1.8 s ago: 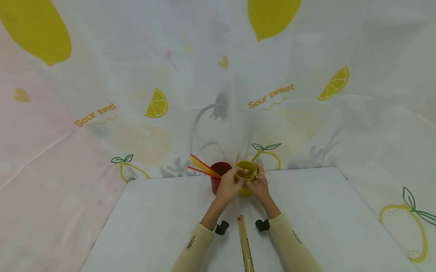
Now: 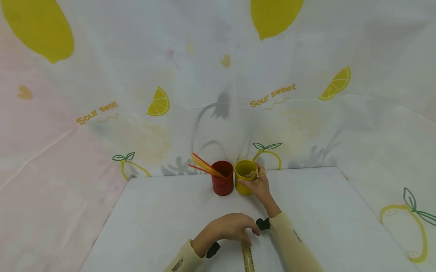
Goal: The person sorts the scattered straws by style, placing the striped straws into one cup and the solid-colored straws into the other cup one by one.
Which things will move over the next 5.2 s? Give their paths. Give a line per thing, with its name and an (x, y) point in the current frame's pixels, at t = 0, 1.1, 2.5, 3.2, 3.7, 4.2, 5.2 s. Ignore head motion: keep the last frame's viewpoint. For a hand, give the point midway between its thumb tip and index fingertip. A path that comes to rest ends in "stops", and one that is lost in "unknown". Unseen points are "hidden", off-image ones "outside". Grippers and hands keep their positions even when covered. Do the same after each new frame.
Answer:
tan paper-wrapped straw: (245, 246) (244, 243) (251, 214) (242, 178) (241, 173) (247, 177) hidden
left hand: (251, 241) (243, 264) (249, 218) (237, 176) (239, 172) (242, 178) (246, 226)

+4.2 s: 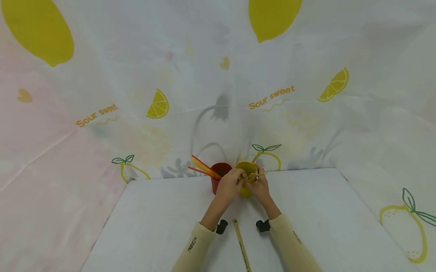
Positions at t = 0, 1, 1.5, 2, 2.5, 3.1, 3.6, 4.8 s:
tan paper-wrapped straw: (242, 246) (242, 246) (242, 246) (242, 247) (239, 250) (256, 233) (243, 186) (245, 173)
left hand: (242, 179) (246, 228) (244, 265) (243, 270) (246, 265) (252, 236) (246, 193) (242, 174)

